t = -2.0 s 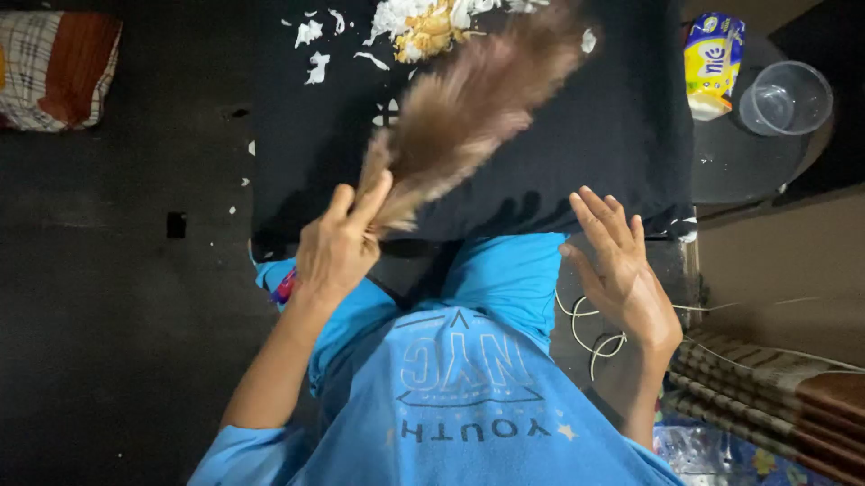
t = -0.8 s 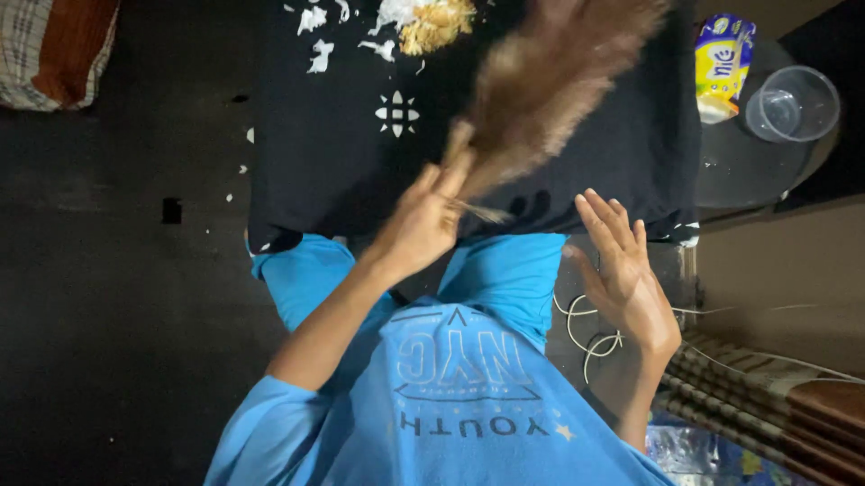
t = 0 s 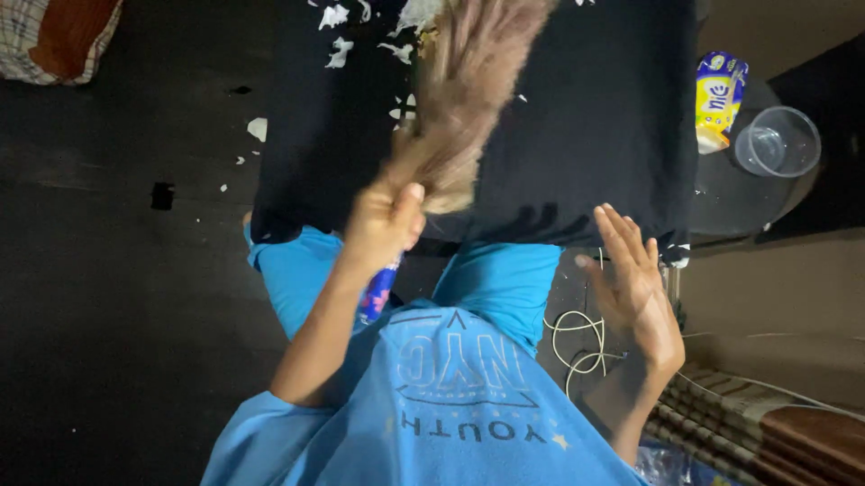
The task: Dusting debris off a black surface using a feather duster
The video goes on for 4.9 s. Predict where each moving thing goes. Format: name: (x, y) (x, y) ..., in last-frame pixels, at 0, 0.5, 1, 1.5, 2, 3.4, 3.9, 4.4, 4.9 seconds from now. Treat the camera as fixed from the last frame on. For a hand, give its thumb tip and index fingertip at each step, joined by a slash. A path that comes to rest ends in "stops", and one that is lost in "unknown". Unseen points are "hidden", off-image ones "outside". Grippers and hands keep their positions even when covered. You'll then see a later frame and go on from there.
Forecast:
brown feather duster: (449, 128) (369, 112) (377, 57) (388, 11) (338, 12) (319, 40) (396, 103) (346, 71) (336, 38)
pile of white tissue scraps: (419, 14) outside (492, 6) (507, 44) outside outside outside outside outside
pile of yellow crumbs: (427, 40) (427, 40) (428, 27) (430, 15) (431, 4) (432, 3) (438, 11) stops
left hand: (416, 185)/(434, 178) (345, 179)/(342, 138) (315, 119)/(325, 75) (312, 47)/(339, 5) (269, 79)/(282, 31) (261, 126)/(275, 76) (321, 161)/(347, 116) (290, 147)/(292, 95) (285, 106)/(299, 60)
right hand: (578, 263)/(596, 210) (563, 263)/(573, 213) (561, 260)/(569, 210) (560, 233)/(566, 187) (550, 221)/(554, 173) (544, 239)/(552, 191) (528, 238)/(536, 188) (540, 244)/(541, 194) (540, 243)/(543, 195)

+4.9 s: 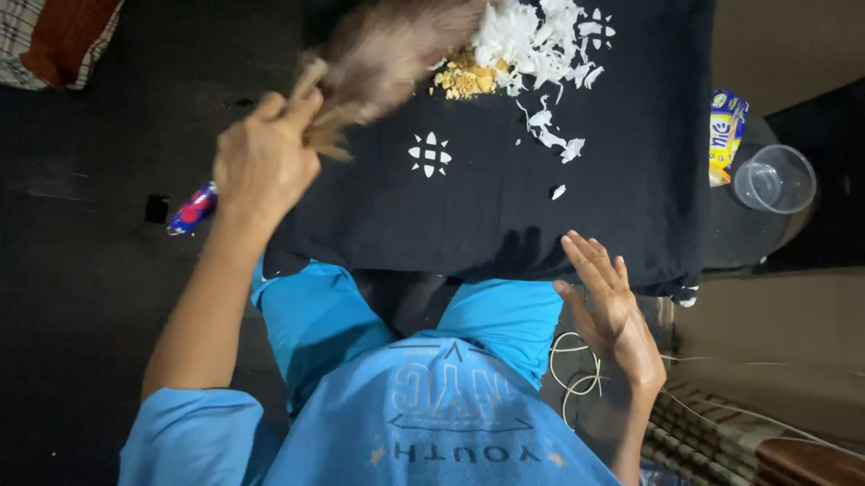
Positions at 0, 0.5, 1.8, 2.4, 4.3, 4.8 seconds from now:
brown feather duster: (358, 78) (339, 75) (436, 76) (385, 88) hidden (315, 55)
pile of white tissue scraps: (534, 40) (540, 55) (544, 69) (536, 58) hidden (483, 97)
pile of yellow crumbs: (468, 77) (468, 77) (468, 77) (468, 77) hidden (492, 83)
left hand: (304, 145)/(319, 99) (268, 159)/(288, 107) (375, 139)/(389, 84) (359, 164)/(346, 86) unknown
right hand: (559, 289)/(563, 241) (558, 286)/(565, 237) (555, 289)/(560, 240) (551, 287)/(555, 238) (581, 292)/(594, 244) (573, 303)/(580, 254)

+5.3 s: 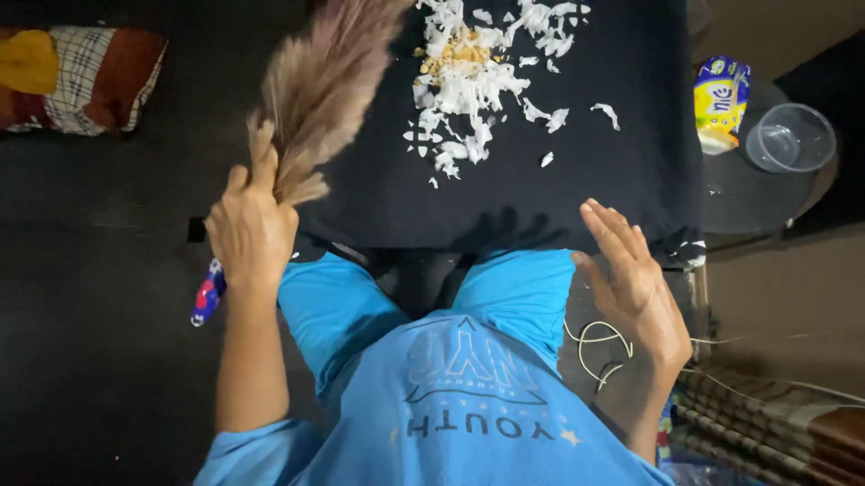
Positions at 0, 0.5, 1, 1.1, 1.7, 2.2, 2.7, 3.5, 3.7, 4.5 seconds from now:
brown feather duster: (311, 115) (371, 139) (428, 174) (405, 169) (401, 134) (416, 187) (422, 134) (425, 213) (370, 131) (357, 101)
pile of white tissue scraps: (470, 88) (491, 85) (494, 73) (492, 74) (421, 46) (433, 60) (435, 57) (436, 57) (426, 44) (457, 41)
left hand: (274, 192)/(278, 147) (315, 202)/(332, 160) (334, 224)/(363, 195) (329, 216)/(354, 190) (325, 192)/(352, 168) (332, 219)/(357, 187) (353, 180)/(382, 159) (326, 213)/(363, 200) (285, 190)/(311, 152) (329, 175)/(328, 127)
right hand: (571, 259)/(579, 210) (595, 262)/(608, 211) (586, 257)/(596, 207) (582, 256)/(591, 208) (576, 246)/(585, 199) (594, 234)/(601, 190) (602, 238)/(612, 195) (614, 238)/(626, 191) (605, 234)/(612, 187) (581, 239)/(589, 193)

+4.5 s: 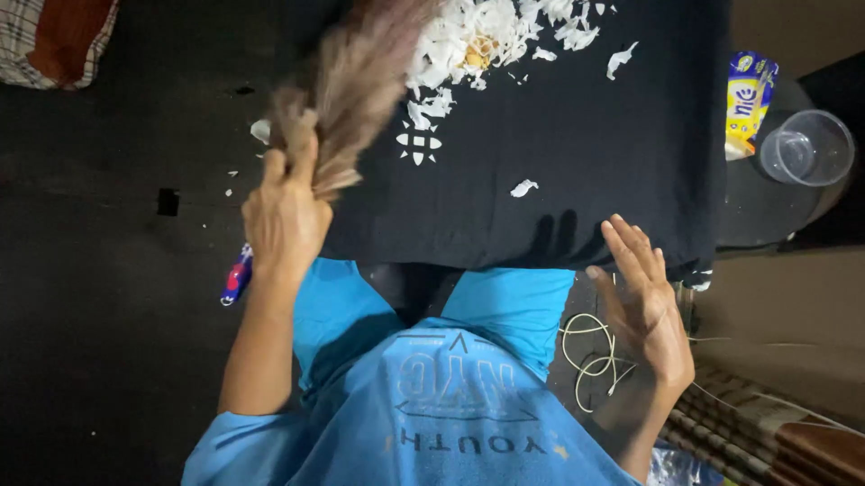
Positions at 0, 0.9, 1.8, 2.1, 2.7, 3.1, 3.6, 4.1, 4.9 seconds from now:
brown feather duster: (345, 101) (356, 106) (326, 105) (340, 63) outside outside (408, 9) (332, 88) (321, 131)
pile of white tissue scraps: (466, 34) (503, 61) (497, 66) (501, 63) (501, 63) (501, 63) (497, 80) (513, 80) (513, 80)
pile of yellow crumbs: (478, 53) (478, 53) (454, 45) (462, 49) stops
left hand: (311, 185)/(309, 132) (305, 184)/(319, 136) (282, 184)/(279, 123) (296, 137)/(303, 85) (299, 23)/outside outside (314, 22)/outside (269, 160)/(286, 116) (291, 222)/(280, 173)
right hand: (589, 275)/(603, 227) (587, 274)/(599, 225) (582, 279)/(593, 231) (590, 284)/(599, 236) (602, 274)/(612, 227) (613, 276)/(627, 228) (601, 272)/(612, 225) (576, 275)/(587, 226) (595, 296)/(608, 247)

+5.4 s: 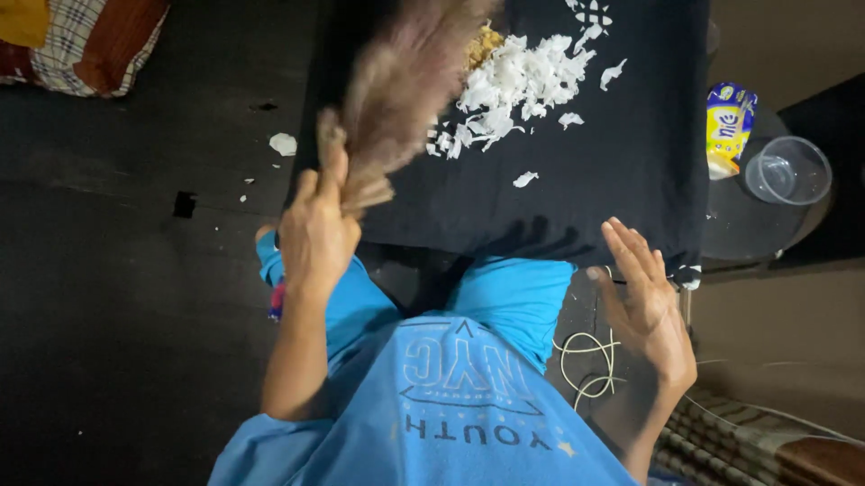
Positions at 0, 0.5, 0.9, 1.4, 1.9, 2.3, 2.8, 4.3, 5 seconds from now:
brown feather duster: (378, 119) (387, 121) (569, 209) (589, 172) (588, 131) (614, 131) (577, 156) (388, 158) (431, 235)
pile of white tissue scraps: (516, 81) (516, 81) (516, 81) (516, 81) (516, 81) (516, 81) (516, 81) (482, 59) (475, 84)
left hand: (340, 200)/(335, 134) (355, 196)/(352, 143) (496, 262)/(509, 234) (548, 218)/(563, 202) (576, 174)/(585, 178) (593, 185)/(602, 181) (543, 209)/(551, 202) (334, 210)/(326, 203) (352, 243)/(380, 219)
right hand: (589, 275)/(602, 227) (591, 277)/(604, 230) (601, 276)/(619, 231) (623, 280)/(642, 234) (633, 281)/(653, 235) (626, 278)/(645, 233) (622, 278)/(642, 233) (604, 273)/(620, 228) (634, 277)/(648, 232)

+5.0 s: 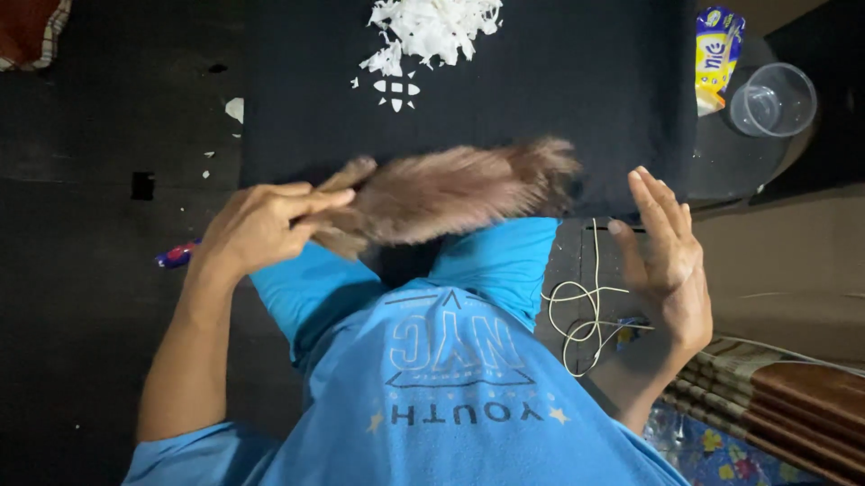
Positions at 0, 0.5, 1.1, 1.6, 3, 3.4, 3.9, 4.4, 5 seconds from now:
brown feather duster: (403, 200) (377, 139) (320, 116) (266, 98) (266, 68) (261, 8) outside outside outside
pile of white tissue scraps: (435, 24) (435, 24) outside outside stops
left hand: (317, 216)/(345, 187) (291, 188)/(319, 154) (228, 184)/(231, 156) (194, 181)/(184, 161) (268, 159)/(253, 106) (254, 98)/(238, 49) (273, 31)/(282, 3) (283, 7)/outside (229, 56)/(231, 2)
right hand: (619, 227)/(633, 178) (610, 227)/(620, 181) (601, 226)/(613, 176) (599, 227)/(609, 177) (543, 224)/(544, 169) (529, 208)/(529, 152) (547, 202)/(548, 150) (549, 202)/(553, 148) (543, 207)/(543, 152)

